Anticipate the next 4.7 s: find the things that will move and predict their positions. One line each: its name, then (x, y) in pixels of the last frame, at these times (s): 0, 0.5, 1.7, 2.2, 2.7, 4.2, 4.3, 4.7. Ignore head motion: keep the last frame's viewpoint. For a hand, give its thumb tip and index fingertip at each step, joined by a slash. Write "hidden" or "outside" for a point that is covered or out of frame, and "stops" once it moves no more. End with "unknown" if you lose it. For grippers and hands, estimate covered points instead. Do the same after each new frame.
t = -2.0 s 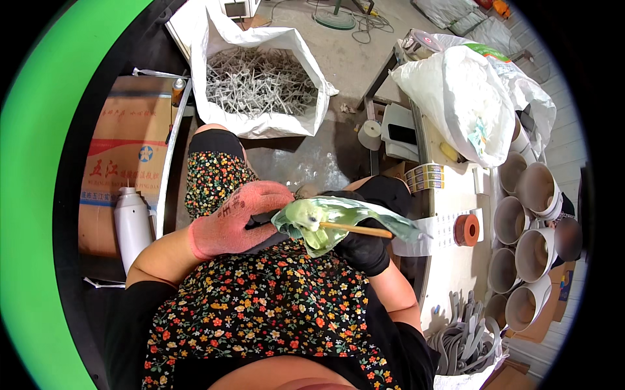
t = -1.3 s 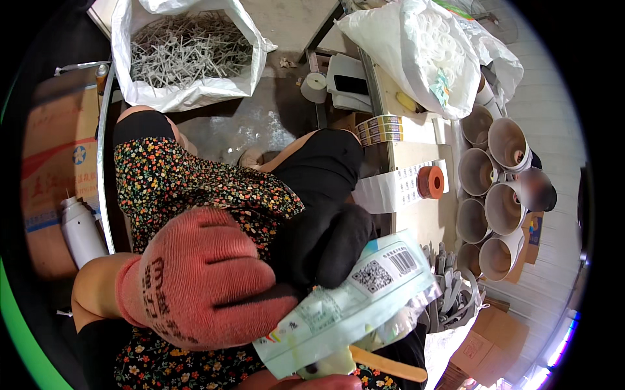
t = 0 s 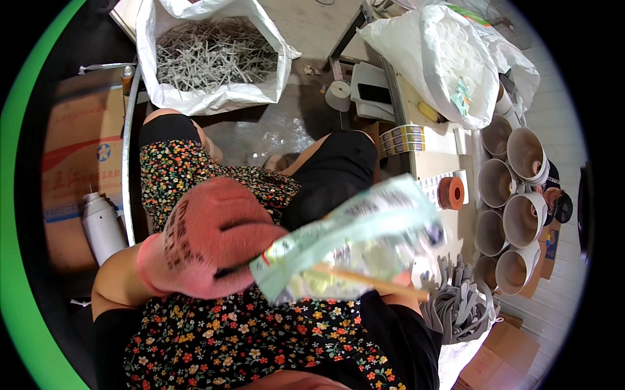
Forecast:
light green ice cream wrapper: (350, 239) (331, 212) (327, 201) (334, 202) (336, 206) (336, 202) stops
wooden ice cream stick: (369, 281) (335, 238) (318, 216) (329, 213) (334, 218) (330, 212) (331, 212) (334, 208)
left hand: (263, 265)/(282, 239) (253, 236)/(265, 210) (248, 229)/(260, 200) (253, 227)/(264, 202) stops
right hand: (346, 199)/(303, 185) (338, 185)/(289, 184) (330, 179)/(285, 174) (349, 180)/(303, 172) unknown

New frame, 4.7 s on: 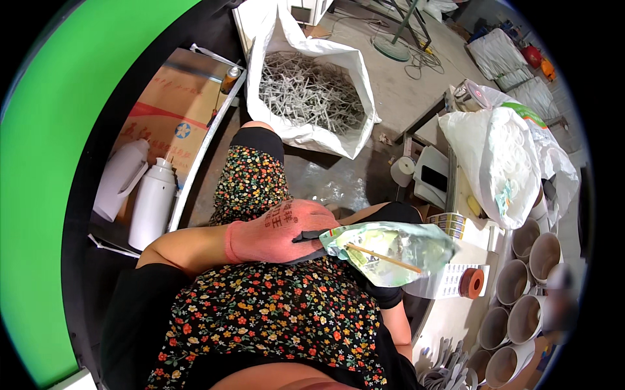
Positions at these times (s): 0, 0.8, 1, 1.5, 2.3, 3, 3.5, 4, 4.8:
light green ice cream wrapper: (389, 251) (389, 246) (389, 246) (387, 242) stops
wooden ice cream stick: (384, 257) (391, 254) (391, 254) (386, 252) (381, 253) (377, 253) stops
right hand: (375, 257)/(355, 232) (374, 259)/(364, 232) (382, 253)/(366, 229) (388, 240)/(360, 220) unknown

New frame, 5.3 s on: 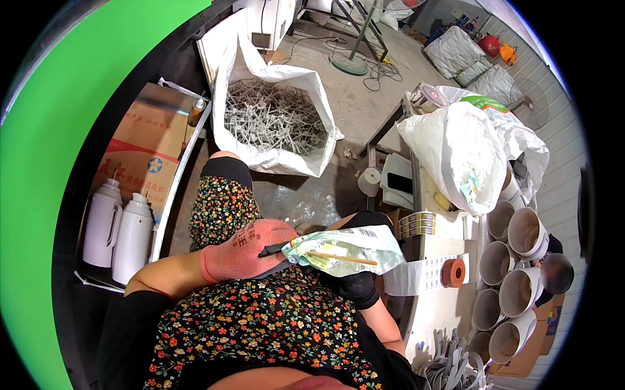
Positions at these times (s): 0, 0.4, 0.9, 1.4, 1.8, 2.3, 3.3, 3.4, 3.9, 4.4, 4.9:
right hand: (336, 254)/(324, 234) (330, 258)/(322, 234) (323, 263)/(322, 235) (329, 262)/(324, 236) (344, 250)/(324, 233) (343, 250)/(321, 234) (321, 267)/(322, 238) (321, 266)/(322, 238) (320, 266)/(320, 238) (320, 270)/(324, 236) (327, 262)/(321, 236)

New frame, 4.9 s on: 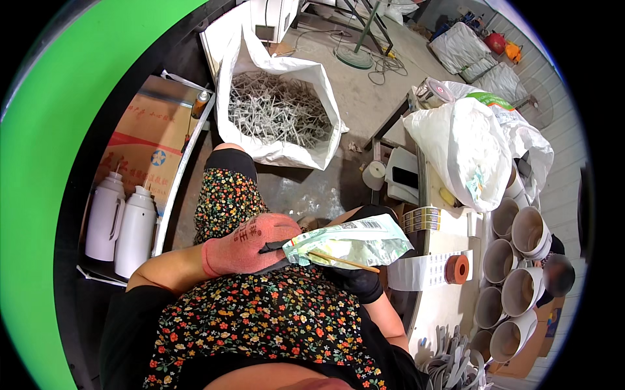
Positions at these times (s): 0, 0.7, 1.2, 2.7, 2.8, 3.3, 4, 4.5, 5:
light green ice cream wrapper: (350, 242) (352, 240) (350, 241) (350, 244) (348, 245) (347, 247) (348, 254) (355, 251) (358, 256)
wooden ice cream stick: (344, 261) (343, 263) (341, 264) (338, 270) (337, 270) (336, 273) (337, 272) (339, 268) (347, 278)
right hand: (333, 257)/(327, 229) (335, 260)/(329, 227) (346, 249)/(328, 227) (348, 249)/(326, 230) (349, 248)/(328, 230) (350, 245)/(327, 229) (370, 239)/(334, 230) (361, 244)/(332, 224) (375, 235)/(331, 228)

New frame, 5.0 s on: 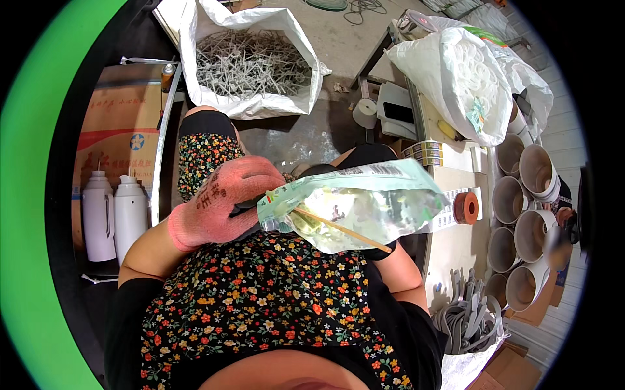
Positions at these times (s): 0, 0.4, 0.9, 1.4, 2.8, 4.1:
light green ice cream wrapper: (352, 203) (354, 192) (350, 198) (336, 182) (329, 170) (336, 188)
wooden ice cream stick: (342, 230) (336, 231) (322, 230) (329, 213) (344, 168) (336, 172)
left hand: (273, 208)/(288, 191) (270, 208)/(287, 192) (264, 207)/(281, 189) (258, 202)/(276, 179) (266, 193)/(276, 163) (284, 203)/(289, 165)
right hand: (370, 176)/(317, 175) (360, 176)/(310, 167) (452, 189)/(461, 144) (414, 226)/(417, 169) (341, 209)/(338, 204) (392, 187)/(384, 132)

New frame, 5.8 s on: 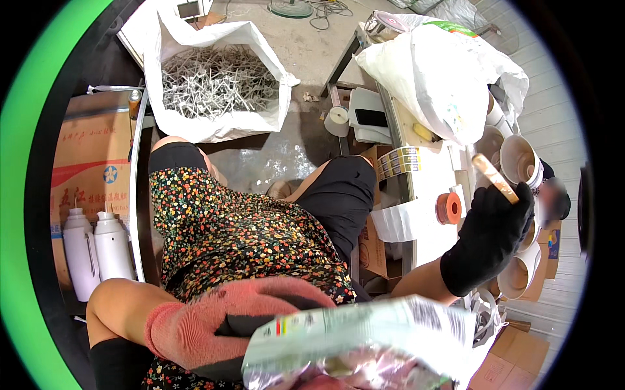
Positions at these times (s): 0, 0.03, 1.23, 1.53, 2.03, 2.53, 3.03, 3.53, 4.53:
light green ice cream wrapper: (359, 341) (359, 334) (293, 223) (279, 209) (302, 207) (324, 192) (344, 216) (351, 278) hidden
wooden ice cream stick: (495, 178) (499, 178) (304, 235) (278, 192) (288, 202) hidden hidden hidden hidden
left hand: (275, 358)/(319, 320) (274, 356)/(316, 308) (249, 235)/(265, 208) (227, 206)/(236, 186) (230, 203)/(241, 193) (271, 175)/(274, 170) (304, 166)/(308, 163) (303, 177)/(306, 172) (358, 204)/(366, 198)
right hand: (498, 190)/(508, 183) (502, 191)/(508, 185) (340, 254)/(335, 224) (360, 269)/(379, 187) (368, 208)/(366, 191) (379, 204)/(377, 195) (366, 248)/(361, 243) (353, 294)/(353, 292) (357, 246)/(354, 242)

